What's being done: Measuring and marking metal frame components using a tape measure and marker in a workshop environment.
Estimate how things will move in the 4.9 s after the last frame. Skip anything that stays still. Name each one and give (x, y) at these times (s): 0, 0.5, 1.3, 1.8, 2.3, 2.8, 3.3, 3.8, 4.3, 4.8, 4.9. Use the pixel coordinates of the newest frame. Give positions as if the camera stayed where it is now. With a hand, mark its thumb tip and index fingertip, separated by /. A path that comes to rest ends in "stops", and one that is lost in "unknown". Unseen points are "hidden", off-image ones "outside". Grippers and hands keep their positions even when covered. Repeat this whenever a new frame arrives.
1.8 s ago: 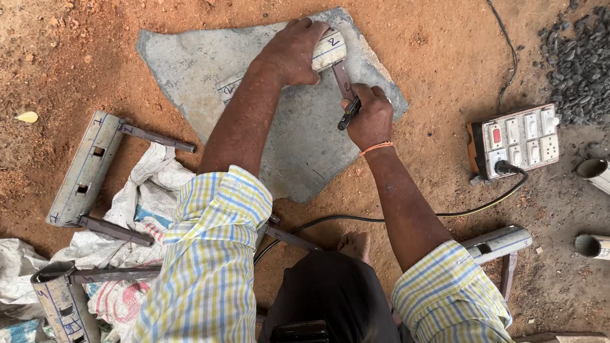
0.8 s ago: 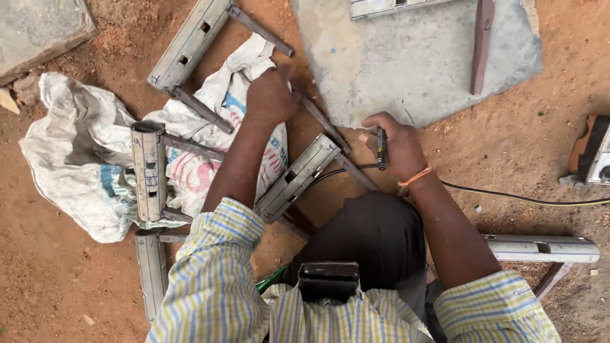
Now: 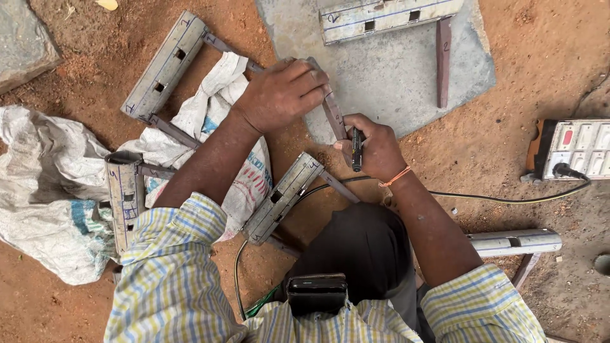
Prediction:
slotted metal pipe marked 2: (391, 16) (402, 2) outside outside outside outside (424, 0) outside outside (504, 24) (510, 34)
brown tapered metal bar: (443, 62) (443, 62) (443, 62) (443, 62) (443, 62) (443, 62) (457, 59) (459, 56) (456, 53) (463, 73) (461, 72)
brown tapered metal bar: (330, 105) (347, 77) (340, 71) (339, 66) (339, 68) (354, 82) (354, 82) (354, 82) (354, 82) (387, 107) (391, 105)
black marker pen: (356, 150) (356, 119) (338, 96) (337, 94) (338, 98) (447, 118) (458, 124) (454, 119) (453, 108) (448, 95) (449, 91)
left hand: (316, 100)/(322, 93) (338, 14)/outside (335, 15)/outside (334, 16)/outside (335, 26)/outside (337, 10)/outside (442, 5)/outside (444, 11)/outside (395, 30)/outside (457, 26)/outside (453, 44)/(500, 6)
right hand: (334, 147)/(341, 125) (344, 118)/(358, 106) (335, 89)/(347, 69) (332, 88)/(345, 67) (334, 88)/(347, 64) (429, 95)/(443, 82) (451, 110)/(477, 87) (449, 101)/(469, 89) (445, 101)/(475, 75) (449, 87)/(478, 71) (447, 84)/(473, 70)

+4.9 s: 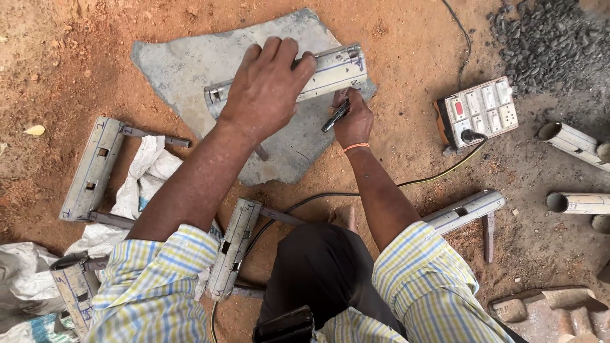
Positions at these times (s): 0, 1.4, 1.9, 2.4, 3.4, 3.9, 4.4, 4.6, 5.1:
slotted metal pipe marked 2: (286, 83) hidden (286, 66) (287, 86) (242, 76) (254, 13) outside outside (212, 50)
brown tapered metal bar: (339, 97) hidden (337, 69) (336, 87) (312, 74) (332, 44) (309, 24) (308, 18) (285, 74)
brown tapered metal bar: (260, 152) hidden (254, 131) (249, 150) (237, 121) (231, 107) (224, 113) (221, 115) (214, 121)
small wooden-handled sledgehammer: hidden outside outside (489, 342) (365, 165) (410, 257) (386, 241) (380, 238) (375, 244)
right hand: (333, 110)/(346, 94) outside (488, 325)/(483, 340) unknown

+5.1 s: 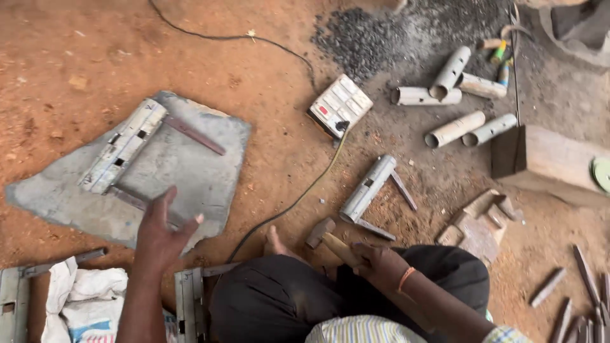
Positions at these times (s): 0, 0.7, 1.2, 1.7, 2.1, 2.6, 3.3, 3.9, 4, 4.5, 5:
slotted metal pipe marked 2: (124, 145) (124, 145) hidden hidden hidden (155, 176) (153, 174) (147, 174) stops
brown tapered metal bar: (143, 205) (143, 205) (143, 205) (143, 205) (143, 205) (146, 239) (133, 243) (127, 247) (129, 246) (131, 245) (123, 244)
small wooden-handled sledgehammer: (343, 252) (375, 303) stops
left hand: (200, 219)/(172, 188) (360, 265)/(345, 233) (369, 262)/(359, 234) (359, 226)/(357, 212) (315, 232)/(310, 215) (108, 214)/(95, 206) (114, 211)/(114, 204) (107, 212)/(109, 205) stops
right hand: (358, 271)/(354, 245) (381, 261)/(378, 246) (387, 246)/(385, 235) (412, 233)/(406, 231) (381, 241)/(382, 238) (193, 252)/(193, 232) (178, 241)/(177, 230) (171, 245)/(171, 233) stops

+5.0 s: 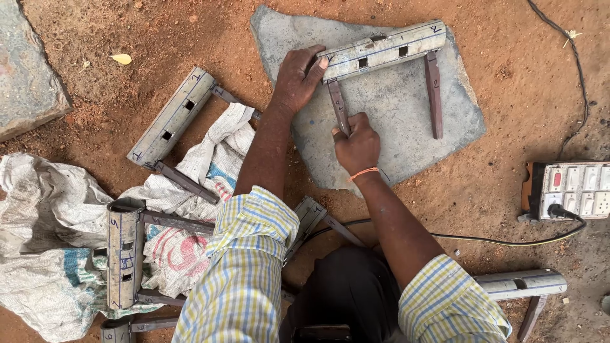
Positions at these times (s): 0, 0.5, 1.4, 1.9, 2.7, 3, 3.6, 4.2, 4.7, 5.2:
slotted metal pipe marked 2: (381, 51) (382, 50) (389, 60) (400, 61) (400, 63) (385, 68) (377, 72) (386, 65) (380, 68) (378, 66)
brown tapered metal bar: (434, 95) (434, 95) (434, 95) (446, 109) (467, 106) (441, 108) (441, 108) (441, 108) (436, 111) (432, 108)
brown tapered metal bar: (339, 111) (340, 110) (345, 128) stops
left hand: (326, 60)/(322, 48) (330, 65)/(323, 47) (335, 78)/(326, 51) (420, 68)/(422, 37) (418, 72)/(412, 53) (360, 75)/(346, 61) (308, 105)/(310, 56) (316, 93)/(325, 50) (405, 76)/(403, 67) (407, 71)/(397, 64)
right hand: (339, 130)/(349, 122) (335, 128)/(346, 125) (391, 137)/(405, 120) (438, 152)/(457, 135) (444, 138)/(456, 127) (455, 147)/(472, 126) (420, 97)/(440, 66) (427, 73)/(439, 64) (420, 151)/(431, 135) (420, 147)/(433, 133)

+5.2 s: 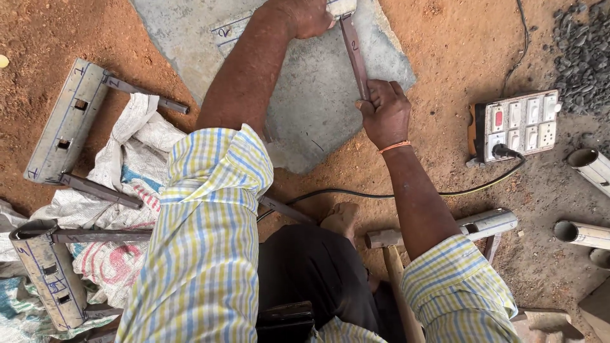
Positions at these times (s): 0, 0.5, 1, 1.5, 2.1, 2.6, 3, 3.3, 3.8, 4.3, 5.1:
slotted metal pipe marked 2: (284, 19) (286, 24) (289, 21) (279, 19) (273, 45) (265, 77) stops
brown tapered metal bar: (356, 59) (352, 66) (352, 66) (352, 66) (335, 104) stops
brown tapered metal bar: (243, 104) (243, 104) (240, 106) (237, 123) (234, 138) stops
left hand: (332, 19)/(321, 12) (240, 37)/(230, 19) (242, 52)/(227, 17) (323, 29)/(309, 10) unknown
right hand: (360, 104)/(369, 86) (290, 147)/(295, 127) (268, 144)/(266, 126) (359, 118)/(367, 99) (393, 135)/(408, 110) (492, 331)/(500, 327) (483, 333)/(490, 327) outside outside outside outside

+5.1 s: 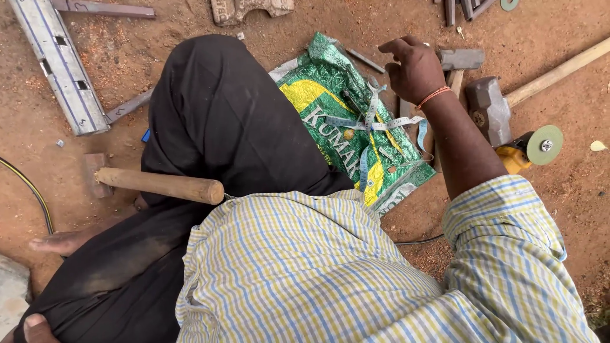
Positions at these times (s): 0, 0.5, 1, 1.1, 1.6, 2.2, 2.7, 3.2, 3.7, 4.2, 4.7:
white and blue measuring tape: (370, 124) (370, 124) (385, 147) (375, 160) (129, 223) outside outside outside outside outside outside
right hand: (392, 67)/(384, 50) (443, 152)/(441, 145) (394, 167)/(395, 163) (382, 142)/(384, 142) (31, 289)/(25, 289) outside outside outside outside outside (24, 261)/(13, 258)

